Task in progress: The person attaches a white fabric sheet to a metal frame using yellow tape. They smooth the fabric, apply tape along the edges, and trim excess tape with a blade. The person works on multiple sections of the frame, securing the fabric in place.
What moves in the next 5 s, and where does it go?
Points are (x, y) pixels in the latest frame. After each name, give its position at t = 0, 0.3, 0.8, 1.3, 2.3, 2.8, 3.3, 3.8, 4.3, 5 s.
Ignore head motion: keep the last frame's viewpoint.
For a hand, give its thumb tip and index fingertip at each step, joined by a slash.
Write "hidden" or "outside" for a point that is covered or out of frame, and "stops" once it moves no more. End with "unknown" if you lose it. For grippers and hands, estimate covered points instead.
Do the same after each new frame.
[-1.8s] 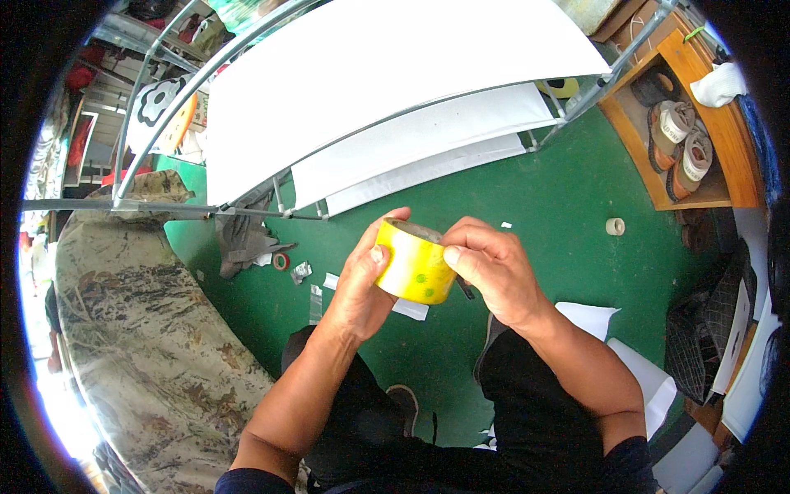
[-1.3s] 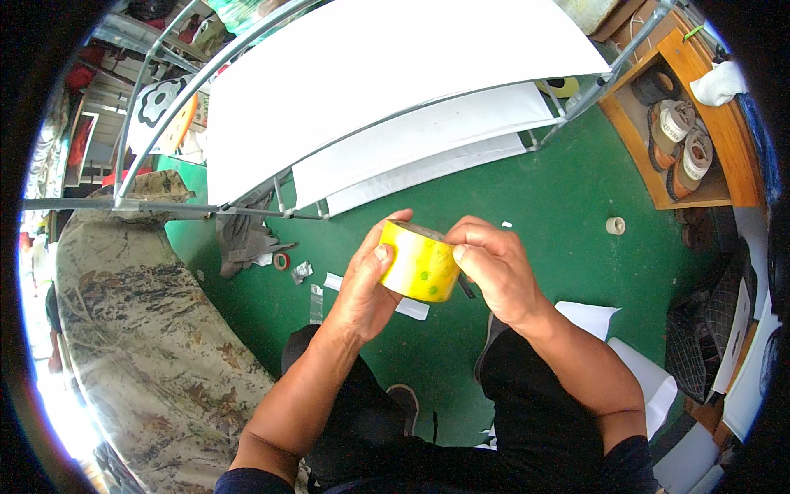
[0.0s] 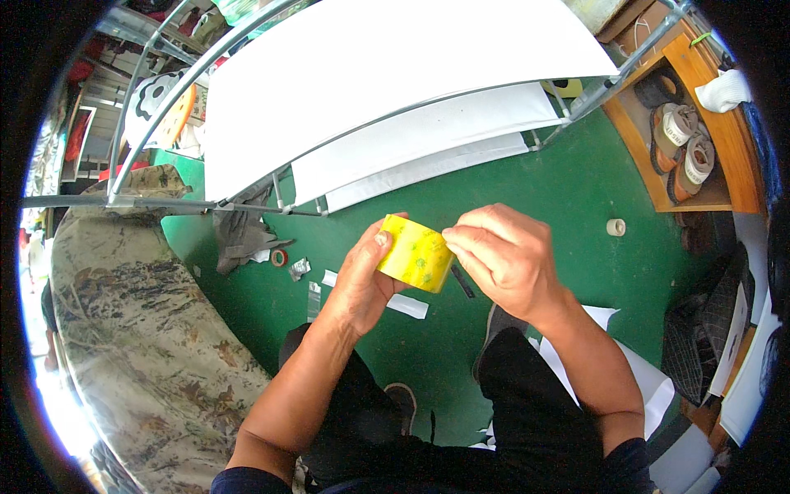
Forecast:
yellow tape roll: (416, 253) (418, 257) (416, 261) (432, 249) (424, 261) (426, 270) (443, 280) (414, 278) (266, 275) (218, 250)
long clear tape strip: hidden hidden hidden hidden hidden hidden hidden (481, 231) (467, 174) (413, 156)
left hand: (382, 227)/(407, 217) (388, 228)/(419, 231) (389, 225)/(421, 238) (392, 219)/(408, 223) (428, 256)/(429, 250) (434, 273)/(434, 256) (455, 290)/(451, 251) (425, 294)/(411, 243) (275, 287)/(271, 241) (231, 245)/(237, 219)
right hand: (459, 244)/(457, 234) (465, 250)/(475, 257) (453, 271)/(465, 263) (462, 260)/(464, 253) (444, 277)/(450, 224) (456, 257)/(454, 248) (463, 248)/(468, 246) (539, 185)/(538, 188) (622, 102)/(621, 107) (618, 90)/(613, 94)

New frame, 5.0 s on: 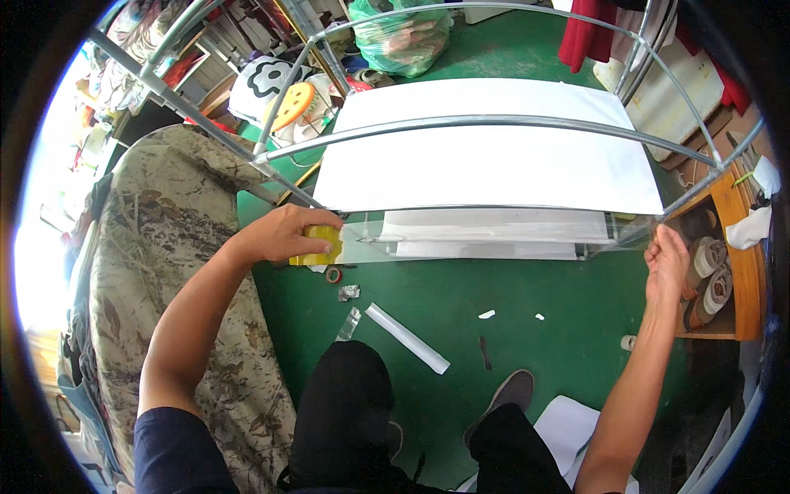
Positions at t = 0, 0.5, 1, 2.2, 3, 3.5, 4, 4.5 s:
yellow tape roll: (316, 246) (312, 270) (298, 333) (166, 373) (384, 330) stops
long clear tape strip: (500, 240) (517, 263) (589, 408) hidden hidden hidden hidden (512, 241)
left hand: (328, 247)/(339, 229) (323, 262)/(327, 252) (318, 374)/(313, 359) (136, 456)/(135, 445) (394, 351)/(392, 344) outside/(212, 484) (292, 281)/(299, 285) (316, 232)/(322, 240)
right hand: (662, 224)/(657, 227) (679, 239)/(676, 238) unknown

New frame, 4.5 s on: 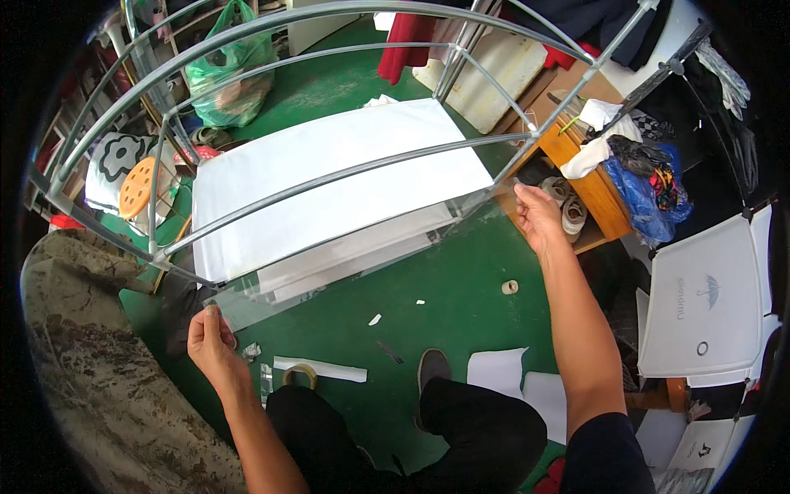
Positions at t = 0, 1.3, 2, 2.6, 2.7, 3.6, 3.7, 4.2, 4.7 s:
long clear tape strip: (368, 254) (356, 241) (352, 243) (347, 245) (350, 244) (356, 242) (357, 242) (354, 243) (350, 246)
left hand: (209, 308)/(217, 313) (214, 286)/(218, 293) (211, 289)/(217, 299) (215, 282)/(222, 294) stops
right hand: (516, 187)/(518, 190) (494, 182)/(497, 185) stops

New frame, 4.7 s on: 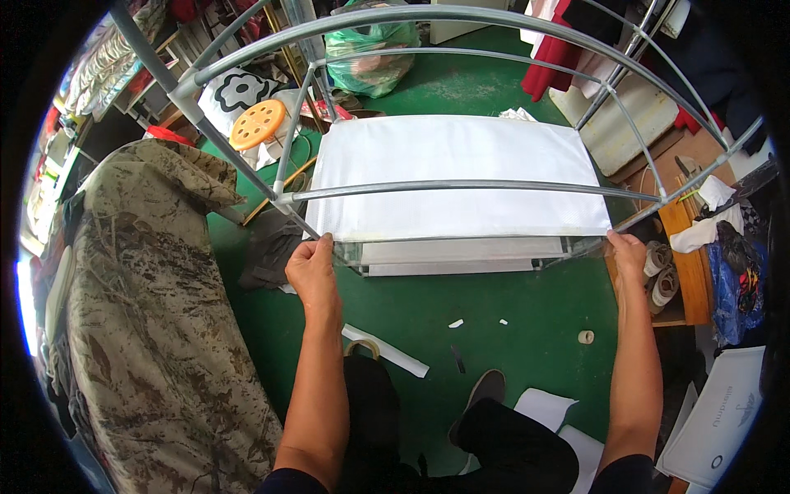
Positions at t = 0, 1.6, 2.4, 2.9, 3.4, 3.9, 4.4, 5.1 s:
long clear tape strip: (469, 249) (468, 247) (478, 248) (466, 250) (456, 250) (449, 250) (448, 247) (432, 251)
left hand: (327, 235)/(329, 249) (330, 233)/(332, 246) (333, 231)/(326, 244) (331, 232)/(322, 247) (334, 231)/(325, 246) (335, 232)/(327, 245) (320, 240)/(315, 247) (313, 254)/(316, 260)
right hand: (610, 232)/(611, 238) (607, 230)/(610, 244) (615, 232)/(619, 247) (588, 250)/(596, 230) (485, 262)/(497, 227) (354, 289)/(354, 238) (409, 263)/(402, 244) (444, 250)/(444, 253)

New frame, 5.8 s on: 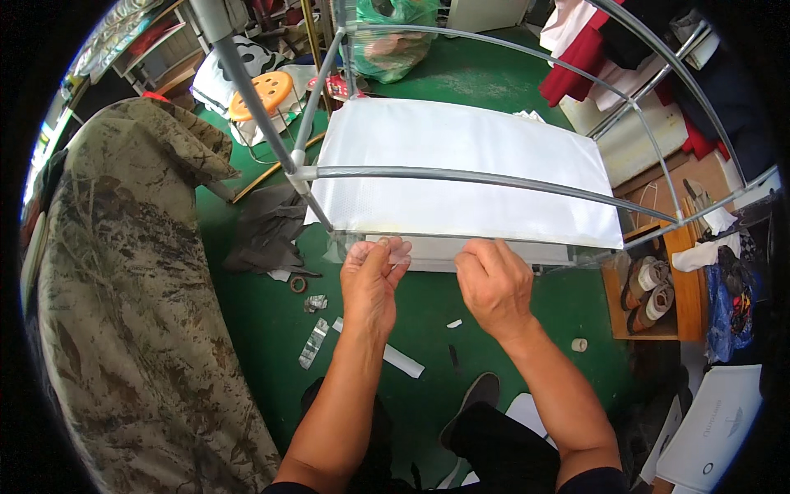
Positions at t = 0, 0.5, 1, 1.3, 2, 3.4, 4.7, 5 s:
long clear tape strip: (452, 247) (468, 247) (471, 251) (471, 250) (469, 248) (466, 247) (497, 242) (514, 242)
left hand: (383, 241)/(381, 247) (380, 241)/(378, 245) (386, 242)/(376, 252) (384, 245)/(375, 257) (384, 247)/(379, 256) (344, 243)/(346, 253) (369, 287)/(363, 280) (508, 248)/(542, 209)
right hand: (468, 265)/(470, 269) (525, 243)/(514, 250) (517, 249)/(515, 254) (515, 250)/(514, 253) (514, 251)/(510, 252) (511, 248)/(504, 250) (496, 244)/(485, 245) (496, 245)/(483, 244)

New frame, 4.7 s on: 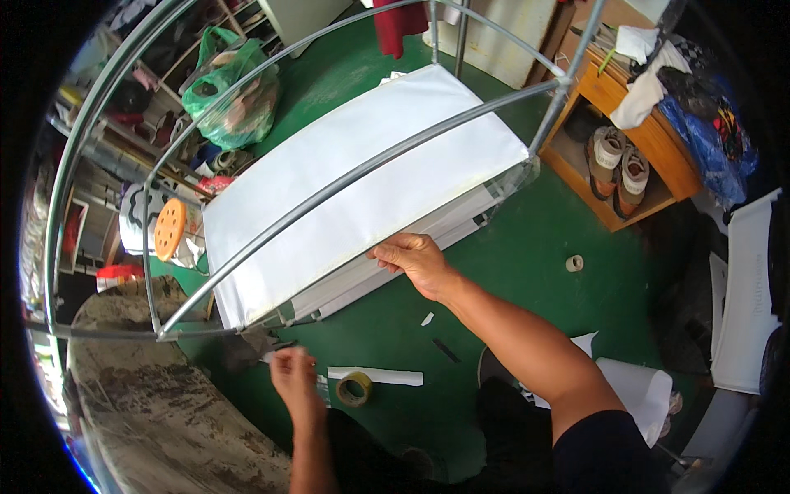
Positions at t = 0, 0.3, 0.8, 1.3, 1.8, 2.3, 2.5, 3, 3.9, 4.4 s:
long clear tape strip: (383, 245) (402, 232) (395, 232) (408, 223) (406, 225) (452, 195) (493, 175) stops
left hand: (300, 347)/(294, 344) (379, 253)/(379, 196) (383, 246)/(389, 194) (375, 249)/(389, 194) (371, 253)/(395, 199) (430, 239)/(462, 183) (465, 229)/(495, 171) (473, 234)/(498, 171) stops
right hand: (379, 249)/(374, 254) (379, 249)/(372, 254) (381, 248)/(371, 254) (470, 204)/(463, 206) (464, 198)/(457, 201) (463, 197)/(453, 200) (467, 196)/(453, 199) (509, 181)/(500, 185) (517, 154)/(524, 148) (508, 159)/(533, 148)

